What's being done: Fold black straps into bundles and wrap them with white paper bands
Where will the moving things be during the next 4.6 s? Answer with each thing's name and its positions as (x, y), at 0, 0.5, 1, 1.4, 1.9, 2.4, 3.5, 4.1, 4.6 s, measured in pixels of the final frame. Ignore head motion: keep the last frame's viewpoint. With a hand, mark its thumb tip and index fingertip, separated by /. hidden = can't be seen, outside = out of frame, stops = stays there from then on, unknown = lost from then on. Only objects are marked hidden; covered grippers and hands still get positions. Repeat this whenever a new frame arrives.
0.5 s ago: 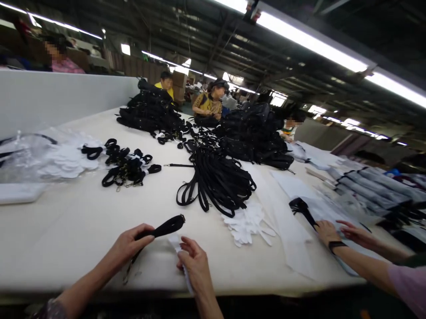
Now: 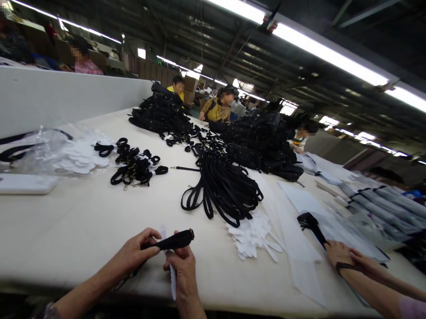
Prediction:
black strap with metal clasps: (163, 244) (157, 239) (159, 250) (161, 247) (160, 246) (159, 246) (156, 247) stops
white paper band: (170, 262) (166, 254) (162, 258) (160, 246) (162, 250) (159, 248) stops
left hand: (158, 248)/(162, 236) (154, 243)/(160, 238) (151, 250)/(161, 246) (154, 249)/(164, 240) (151, 248)/(160, 232) (151, 248)/(160, 235) (152, 250)/(162, 233) (151, 249)/(160, 225) (152, 249)/(161, 236)
right hand: (166, 251)/(174, 232) (167, 257)/(170, 248) (167, 275)/(158, 258) (170, 256)/(161, 247) (164, 247)/(163, 240) (162, 246)/(165, 231) (162, 242)/(161, 228) (161, 238)/(157, 241) (166, 241)/(159, 243)

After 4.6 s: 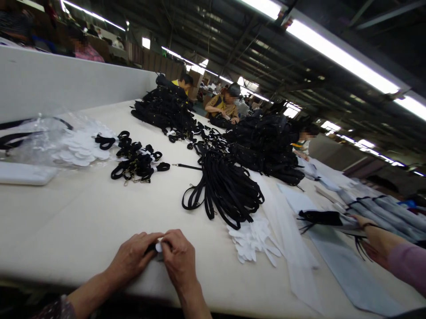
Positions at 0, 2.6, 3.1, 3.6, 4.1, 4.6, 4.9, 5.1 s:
black strap with metal clasps: (156, 246) hidden (156, 171) stops
white paper band: (159, 246) hidden (157, 170) stops
black strap with metal clasps: hidden hidden hidden hidden hidden (240, 201) (270, 199) (271, 195)

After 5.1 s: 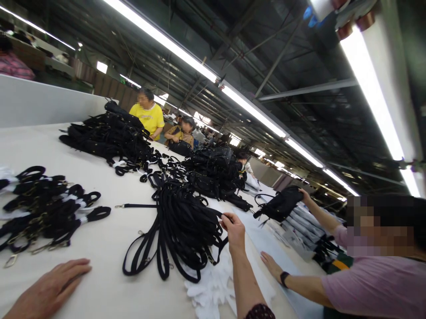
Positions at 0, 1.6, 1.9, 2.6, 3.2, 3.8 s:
black strap with metal clasps: (220, 229) outside outside outside outside outside
left hand: (79, 277)/(89, 268) (122, 306)/(127, 293) (113, 301)/(113, 294) (102, 292)/(98, 287) outside (94, 303)/(95, 295)
right hand: (222, 213)/(222, 214) outside outside outside outside outside

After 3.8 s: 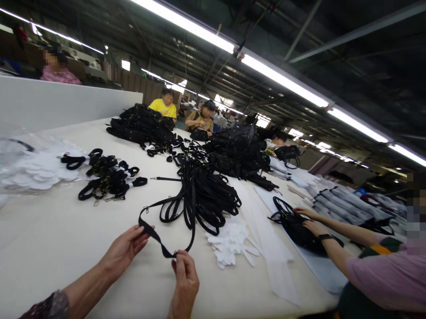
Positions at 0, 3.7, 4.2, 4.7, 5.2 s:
black strap with metal clasps: (164, 250) hidden (126, 241) (120, 244) (121, 246)

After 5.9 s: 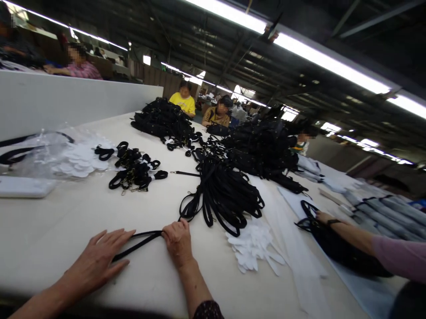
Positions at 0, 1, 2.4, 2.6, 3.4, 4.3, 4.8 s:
black strap with metal clasps: (146, 236) (129, 266) (131, 244) (135, 249) (147, 228) (160, 223) (143, 236)
right hand: (163, 231)/(164, 232) (205, 239)/(191, 228) (204, 248)/(200, 241) (191, 253)/(189, 239) (216, 235)/(212, 240) (178, 240)/(167, 225) (182, 233)/(176, 231)

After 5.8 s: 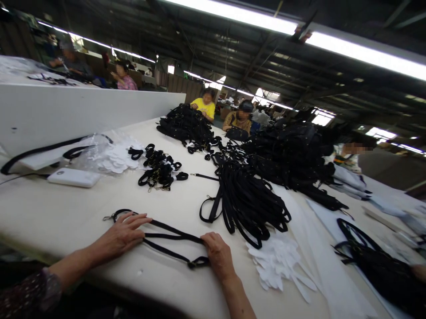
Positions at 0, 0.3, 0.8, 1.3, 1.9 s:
left hand: (141, 237)/(143, 239) (146, 234)/(148, 238) (148, 234)/(147, 238) (149, 232)/(149, 236) (154, 233)/(152, 238)
right hand: (208, 241)/(200, 239) (207, 244)/(200, 235) (205, 271)/(200, 262) (212, 263)/(209, 264) (206, 263)/(204, 250)

